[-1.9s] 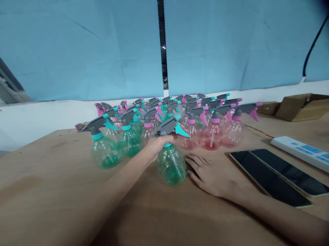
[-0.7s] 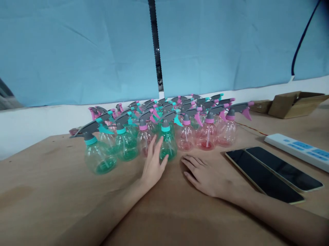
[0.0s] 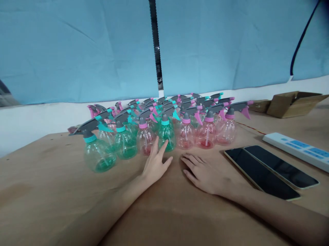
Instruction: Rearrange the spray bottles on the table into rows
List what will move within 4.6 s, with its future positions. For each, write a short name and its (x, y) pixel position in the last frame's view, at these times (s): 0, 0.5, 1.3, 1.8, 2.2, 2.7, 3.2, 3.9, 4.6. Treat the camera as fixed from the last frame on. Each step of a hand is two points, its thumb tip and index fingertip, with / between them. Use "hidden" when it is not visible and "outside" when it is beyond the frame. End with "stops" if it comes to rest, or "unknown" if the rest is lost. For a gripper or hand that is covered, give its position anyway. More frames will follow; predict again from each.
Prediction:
pink spray bottle: (186, 131) (186, 131) (186, 131) (186, 131) (186, 131) (186, 131) (186, 131) (186, 131) (183, 149)
left hand: (170, 157)/(168, 141) (173, 176)/(172, 160) (169, 175)/(174, 162) stops

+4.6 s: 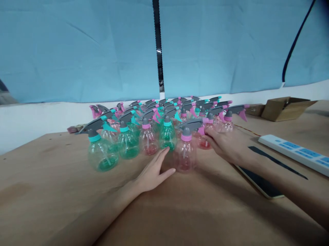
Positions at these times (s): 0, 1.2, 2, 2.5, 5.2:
pink spray bottle: (186, 148) (174, 154) (170, 160) (171, 161) hidden
left hand: (173, 169)/(170, 149) (181, 148)/(187, 127) (173, 139)/(180, 132) (176, 141)/(182, 134) unknown
right hand: (205, 135)/(205, 139) (187, 167)/(180, 157) stops

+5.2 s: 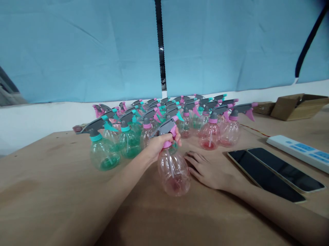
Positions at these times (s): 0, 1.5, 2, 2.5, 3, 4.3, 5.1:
pink spray bottle: hidden (181, 168) (193, 143) (191, 135) (190, 133) stops
right hand: (189, 168)/(183, 159) (180, 193)/(181, 151) (189, 156)/(195, 132) (189, 146)/(196, 126) (191, 142)/(195, 124) (182, 180)/(176, 163) (182, 179)/(176, 163)

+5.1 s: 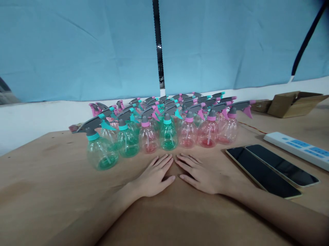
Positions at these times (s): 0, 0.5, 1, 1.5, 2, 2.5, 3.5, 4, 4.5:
pink spray bottle: (210, 128) (210, 128) (210, 128) (210, 129) (210, 137) (183, 149) (177, 151) (169, 154) (168, 153)
right hand: (181, 177)/(175, 161) (182, 174)/(176, 162) (210, 130)/(218, 118) (204, 133)/(216, 117) (202, 143)/(216, 122) (182, 169)/(190, 139) (182, 174)/(183, 145) (183, 178)/(178, 156) (184, 177)/(176, 164)

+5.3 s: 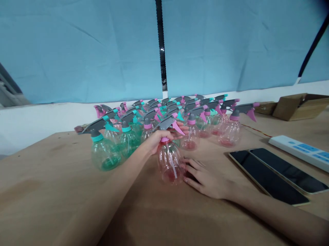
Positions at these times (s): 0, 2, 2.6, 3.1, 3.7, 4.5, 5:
pink spray bottle: (169, 154) (170, 156) (169, 155) (170, 155) (170, 155) (202, 151) (217, 136)
left hand: (173, 138)/(184, 124) (177, 137)/(179, 134) (176, 138)/(186, 129) unknown
right hand: (185, 179)/(177, 166) (186, 180)/(177, 167) (185, 180)/(178, 167) (186, 179)/(178, 167) (188, 174)/(179, 162) (199, 162)/(197, 138) (209, 139)/(217, 127)

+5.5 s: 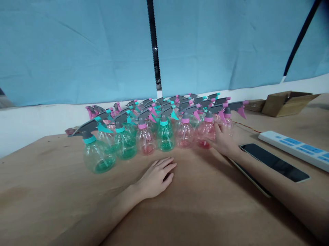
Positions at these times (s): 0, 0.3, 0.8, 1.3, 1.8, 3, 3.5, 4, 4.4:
pink spray bottle: (227, 124) (227, 124) (227, 124) (227, 124) (227, 124) (224, 125) (211, 132) (191, 142) (168, 154)
left hand: (172, 174)/(177, 165) (172, 175)/(177, 166) (172, 175)/(172, 160) (173, 174)/(173, 161) (173, 174)/(173, 161) (173, 175)/(174, 161) (173, 175)/(174, 162) (159, 166)/(166, 152) (156, 167)/(161, 151)
right hand: (203, 136)/(212, 121) (204, 136)/(212, 121) (179, 183)/(172, 163) (180, 182)/(173, 163) unknown

